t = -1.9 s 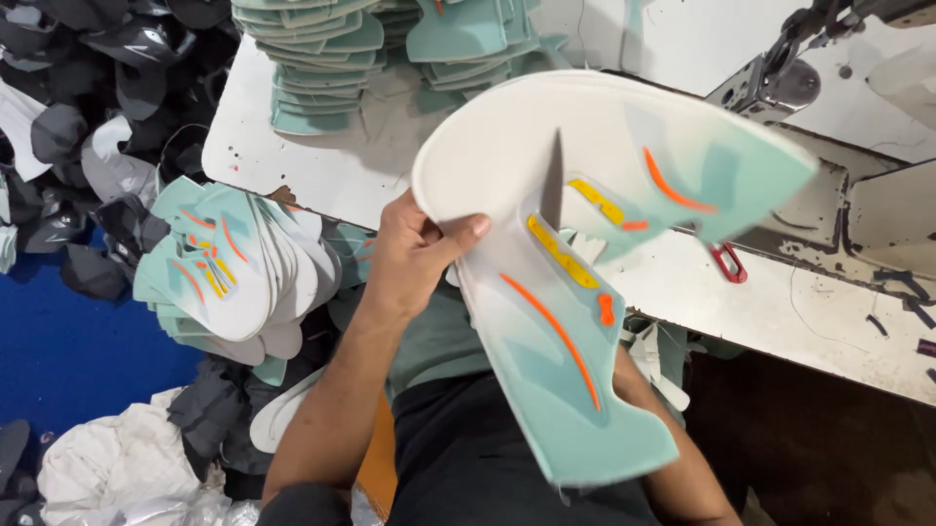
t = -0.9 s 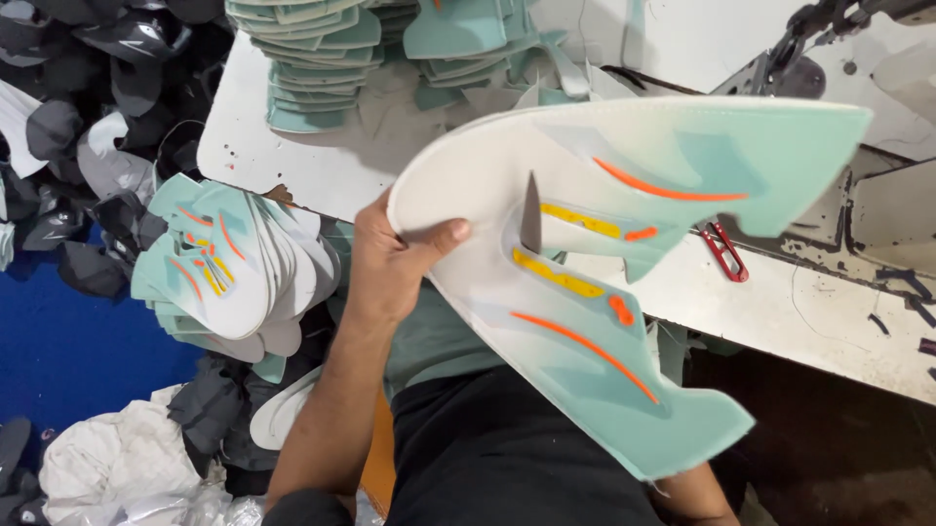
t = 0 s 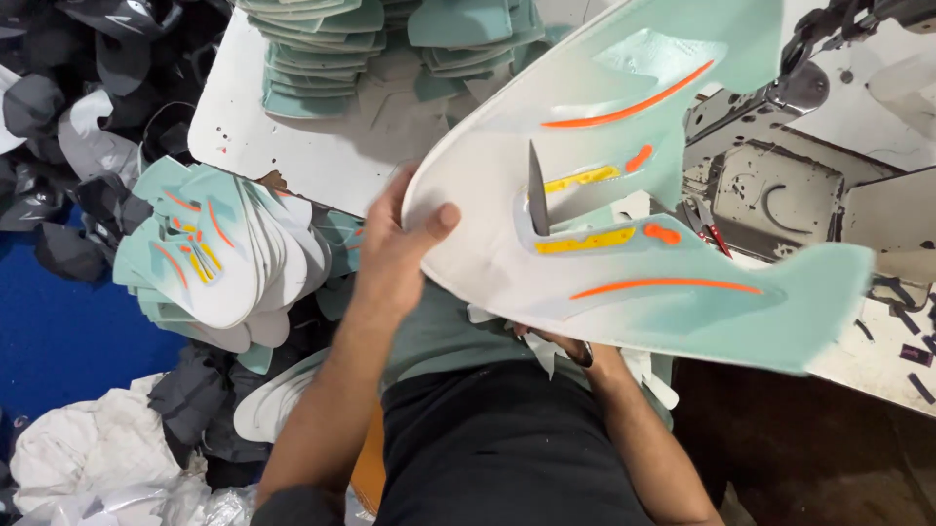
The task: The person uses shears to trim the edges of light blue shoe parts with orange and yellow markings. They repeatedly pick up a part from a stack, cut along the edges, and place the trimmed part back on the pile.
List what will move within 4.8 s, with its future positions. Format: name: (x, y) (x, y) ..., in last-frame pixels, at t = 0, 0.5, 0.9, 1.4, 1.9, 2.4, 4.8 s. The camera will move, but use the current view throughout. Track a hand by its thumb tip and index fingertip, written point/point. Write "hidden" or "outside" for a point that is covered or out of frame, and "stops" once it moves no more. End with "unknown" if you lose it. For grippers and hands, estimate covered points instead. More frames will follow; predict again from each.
large black metal shears: (538, 207) (550, 208) (560, 184) (560, 200) (555, 225) (562, 250) (573, 255)
light blue and white shoe upper: (585, 209) (596, 187) (565, 154) (569, 173) (561, 203) (568, 266) (226, 265)
left hand: (473, 220)/(461, 173) (495, 219)/(490, 167) (503, 211)/(505, 183) (518, 212)/(514, 182) (491, 212)/(493, 196) (510, 240)/(513, 220) unknown
right hand: (524, 316)/(523, 320) (539, 309)/(535, 290) (532, 302)/(527, 321) (551, 302)/(540, 299) (572, 297)/(564, 271) (575, 305)/(568, 282) (553, 295)/(556, 316)

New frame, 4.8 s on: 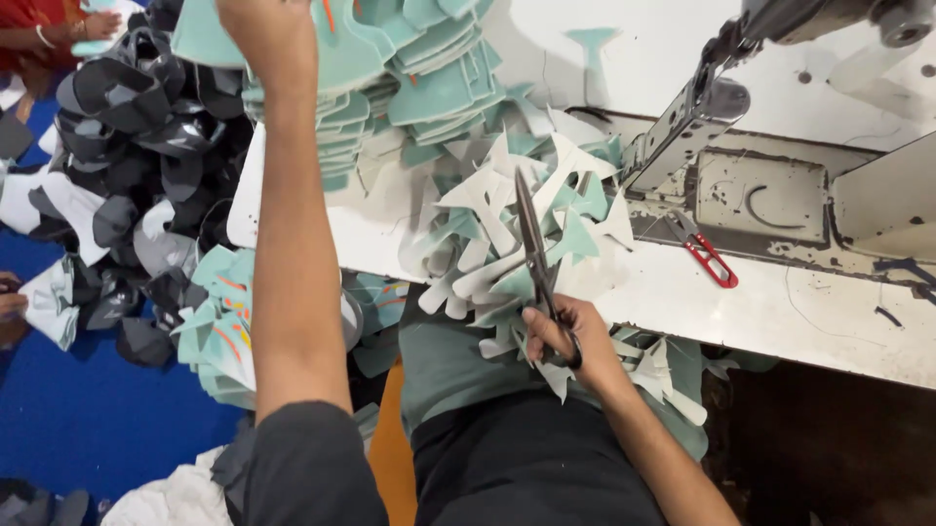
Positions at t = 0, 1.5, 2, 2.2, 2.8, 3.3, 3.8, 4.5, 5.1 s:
large black metal shears: (540, 273) (520, 248) (535, 263) (530, 269) (547, 277) (538, 281) (514, 270) (515, 278) (520, 276)
light blue and white shoe upper: hidden (431, 154) (455, 168) (461, 163) (498, 185) (497, 190) (476, 186) (495, 218) (497, 223)
right hand: (526, 313)/(534, 333) (519, 335)/(521, 293) (516, 333)/(520, 312) (518, 327)/(518, 324) (552, 334)/(552, 334) (535, 330)/(538, 329) (518, 323)/(512, 328) (503, 330)/(504, 330) (505, 325)/(519, 342)

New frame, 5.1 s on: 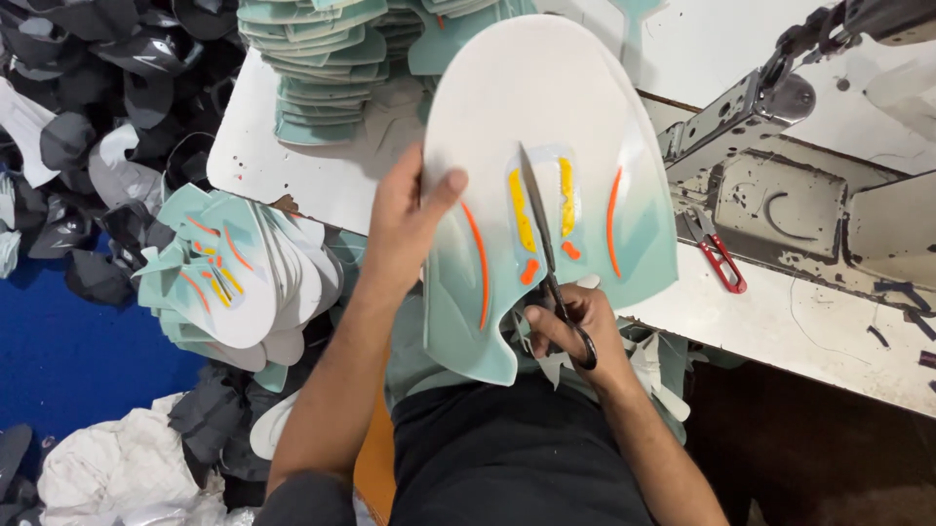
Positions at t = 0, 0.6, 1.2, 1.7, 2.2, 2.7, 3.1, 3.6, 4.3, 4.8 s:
large black metal shears: (550, 263) (541, 224) (533, 199) (541, 218) (538, 219) (546, 212) (540, 208) (544, 221) (553, 237) (564, 252)
light blue and white shoe upper: (544, 205) (547, 238) (562, 212) (568, 228) (576, 217) (579, 183) (557, 175) (544, 193) (553, 221) (568, 271)
left hand: (472, 175)/(463, 147) (483, 215)/(473, 170) (464, 234)/(449, 187) (462, 235)/(444, 185) (477, 255)/(467, 210) (491, 244)/(477, 191) (497, 232)/(482, 189) (483, 218)/(476, 183) (496, 245)/(497, 217) (507, 267)/(512, 244)
right hand: (529, 312)/(539, 331) (530, 322)/(524, 285) (522, 311)/(525, 281) (532, 322)/(537, 294) (542, 322)/(542, 298) (531, 314)/(529, 297) (534, 317)/(530, 301) (526, 327)/(528, 305) (562, 312)/(576, 275) (601, 300)/(598, 275)

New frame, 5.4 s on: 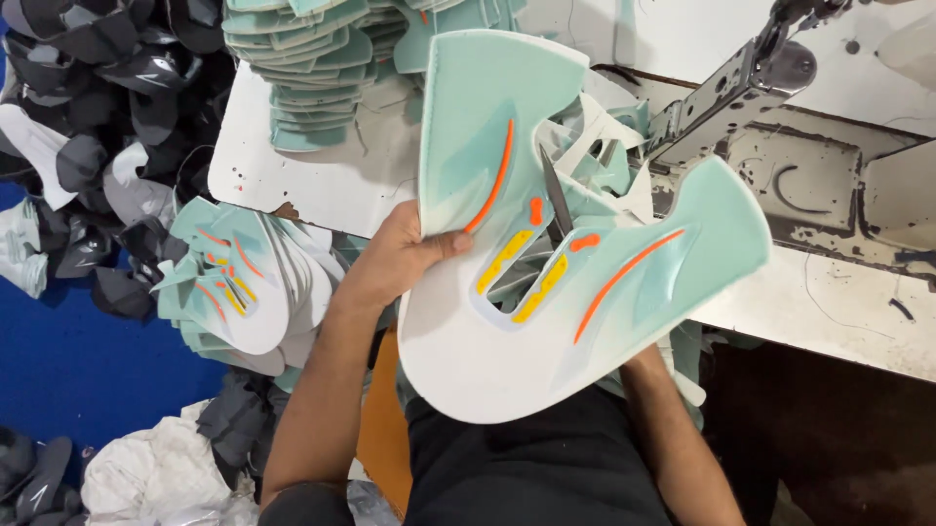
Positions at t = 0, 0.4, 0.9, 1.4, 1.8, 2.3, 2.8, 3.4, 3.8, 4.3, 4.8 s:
large black metal shears: (560, 216) (539, 266) (557, 237) (574, 244) (612, 247) (465, 308) (406, 374) (548, 351) (532, 230) (549, 236) (565, 261)
light blue and white shoe upper: (529, 270) (531, 266) (73, 218) (198, 297) stops
light blue and white shoe upper: hidden hidden hidden outside (431, 14) (570, 160) (513, 127) (413, 115) (450, 121) (478, 144) (519, 158)
left hand: (472, 243)/(482, 216) (463, 250)/(465, 213) (52, 280)/outside outside (380, 109)/(303, 50) (511, 254)/(480, 192) (472, 238)/(442, 199) (414, 225)/(390, 180) (461, 233)/(439, 192) (483, 243)/(469, 205) (483, 236)/(482, 208)
right hand: (623, 293)/(610, 270) (561, 306)/(580, 256) (541, 279)/(547, 302) (554, 287)/(556, 309) (583, 283)/(580, 293) (497, 354)/(465, 386) (455, 438)/(471, 442) (526, 352)/(508, 323) (518, 325)/(514, 294) (528, 325)/(524, 309) (554, 316)/(538, 295)

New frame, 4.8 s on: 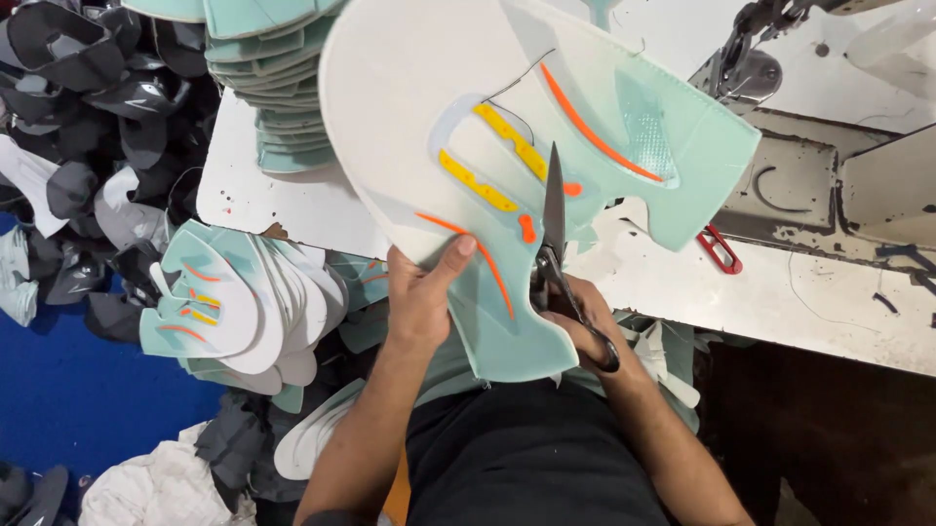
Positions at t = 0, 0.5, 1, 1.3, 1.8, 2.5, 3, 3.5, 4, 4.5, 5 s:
large black metal shears: (553, 263) (553, 272) (546, 269) (520, 269) (540, 271) (530, 275) (536, 273) (495, 201) (512, 204) (517, 207) (512, 222)
light blue and white shoe upper: (500, 164) (507, 172) (504, 182) (495, 182) (525, 214) (519, 233) (528, 250) (515, 222) (535, 218) (551, 210) (538, 211)
left hand: (469, 241)/(467, 214) (447, 227)/(447, 201) (449, 237)/(451, 209) (422, 182)/(397, 141) (456, 220)/(439, 180) (450, 207)/(433, 164) (456, 239)/(444, 201) (437, 247)/(424, 214) (448, 252)/(432, 210) (447, 249)/(434, 212) (438, 251)/(423, 207)
right hand: (544, 317)/(528, 297) (555, 330)/(558, 330) (542, 322)/(554, 331) (529, 329)/(516, 334) (526, 329)/(526, 335) (521, 327)/(514, 331) (515, 327)/(512, 306) (510, 324)/(501, 301) (504, 318)/(494, 302) (506, 324)/(494, 314) (504, 318)/(503, 291)

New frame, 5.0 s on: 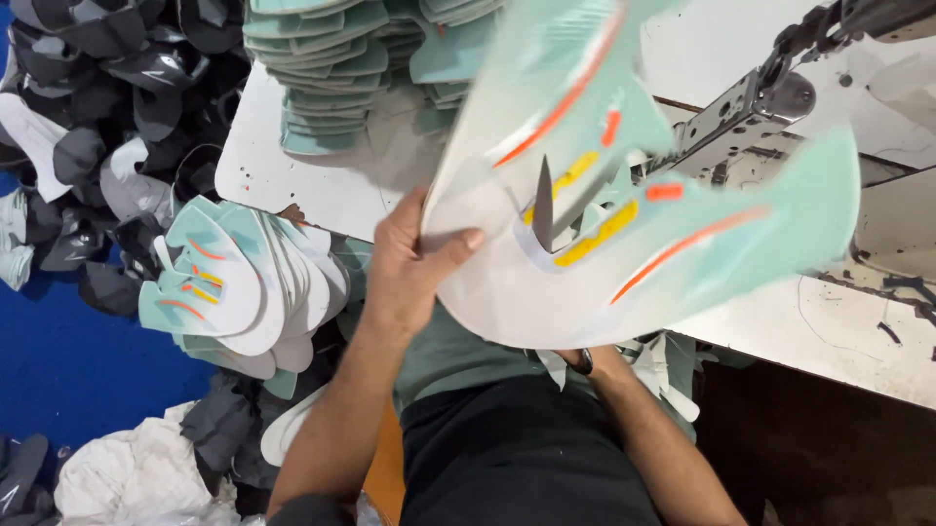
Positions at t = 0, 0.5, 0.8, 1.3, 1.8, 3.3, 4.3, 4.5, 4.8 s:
large black metal shears: (543, 219) (545, 206) (544, 196) (555, 220) (574, 249) (546, 231) (567, 245) (568, 258) (573, 251)
light blue and white shoe upper: (588, 209) (561, 174) (556, 162) (580, 198) (593, 240) (554, 273) (275, 316) stops
left hand: (481, 237)/(470, 191) (496, 226)/(481, 186) (484, 210)/(475, 173) (504, 228)/(504, 200) (504, 228)/(506, 206) (492, 237)/(485, 221) (244, 117)/(183, 97) outside outside
right hand: (524, 314)/(525, 287) (528, 301)/(523, 294) (531, 319)/(529, 324) (539, 322)/(537, 317) (571, 319)/(569, 310) (553, 299)/(557, 267) (550, 285)/(551, 308) (554, 302)/(557, 325) (555, 298)/(561, 322)

